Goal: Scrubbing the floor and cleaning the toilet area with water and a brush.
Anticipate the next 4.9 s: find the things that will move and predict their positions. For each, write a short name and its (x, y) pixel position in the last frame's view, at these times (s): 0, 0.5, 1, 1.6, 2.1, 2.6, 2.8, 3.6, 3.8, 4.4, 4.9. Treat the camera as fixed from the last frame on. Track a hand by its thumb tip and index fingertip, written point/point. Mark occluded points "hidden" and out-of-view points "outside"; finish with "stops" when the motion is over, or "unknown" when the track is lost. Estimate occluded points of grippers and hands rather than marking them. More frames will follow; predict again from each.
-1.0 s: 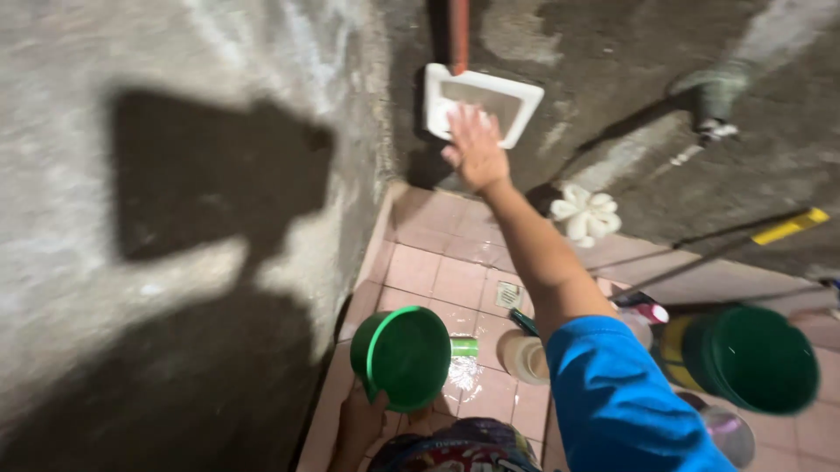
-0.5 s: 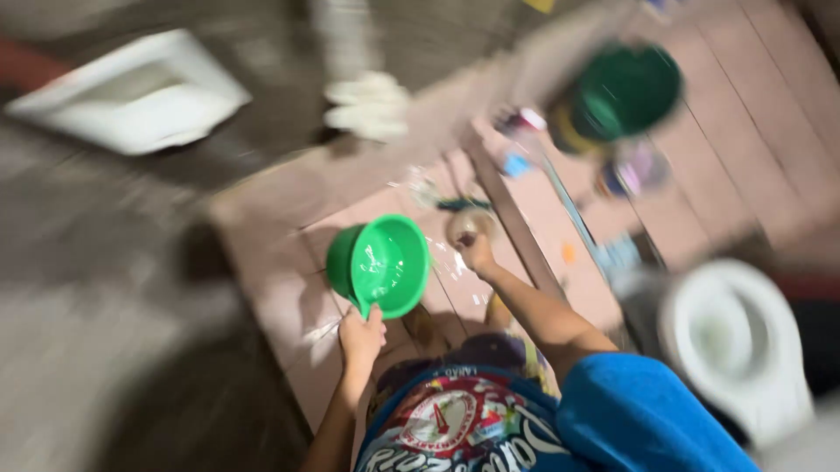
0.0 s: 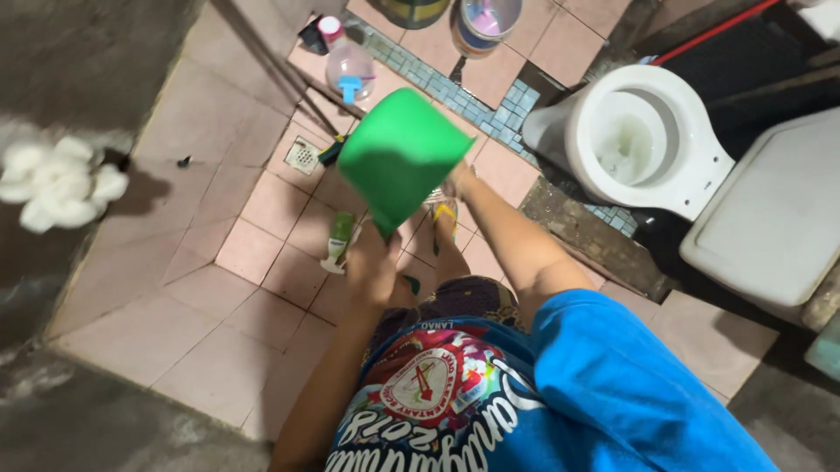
green plastic water dipper: (400, 155) (439, 95) (411, 176) (414, 175) (411, 182) (407, 182) (400, 185) (302, 291) (238, 328) (199, 392) (165, 363)
small orange soap bar: (442, 158) (452, 147) (459, 138) hidden hidden hidden hidden hidden (219, 272) outside outside
left hand: (396, 231)/(380, 229) (431, 164)/(414, 153) (414, 203)/(412, 209) (417, 199)/(419, 207) (413, 207)/(415, 215) (410, 207)/(412, 214) (403, 211)/(406, 218) (323, 319)/(338, 325) (272, 348)/(283, 347) (237, 409)/(254, 409) (207, 383)/(220, 382)
right hand: (431, 139)/(419, 140) (467, 120)/(468, 111) (454, 151)/(465, 133) (439, 155)/(454, 136) (437, 168)/(432, 154) (440, 170)/(439, 159) (443, 163)/(440, 151) (343, 216)/(347, 214) (241, 263)/(228, 253) outside outside

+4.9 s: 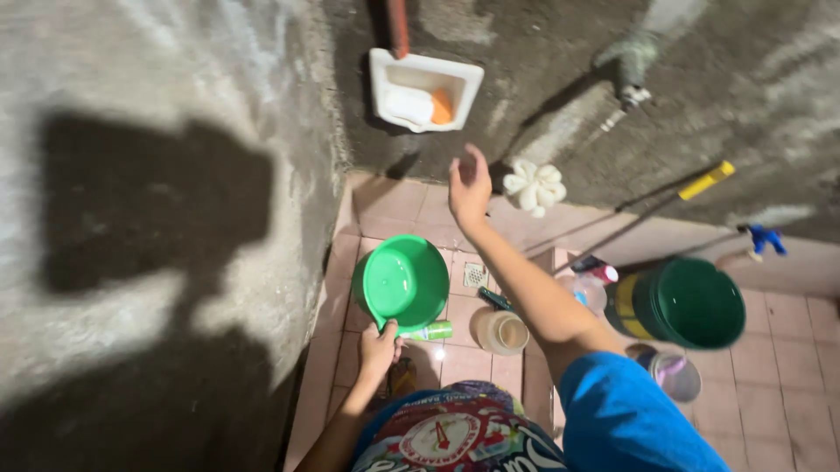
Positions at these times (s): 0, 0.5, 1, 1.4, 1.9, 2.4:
green plastic water dipper: (403, 283) (478, 315) (647, 413) (602, 378) (651, 392) (683, 406)
left hand: (395, 320)/(396, 330) (459, 354)/(453, 353) (583, 429)/(590, 411) (569, 399)/(564, 396) (624, 411)/(616, 411) (657, 418)/(649, 419)
right hand: (454, 166)/(468, 149) (530, 335)/(521, 333) (609, 391)/(589, 393) (591, 456)/(577, 457) outside outside

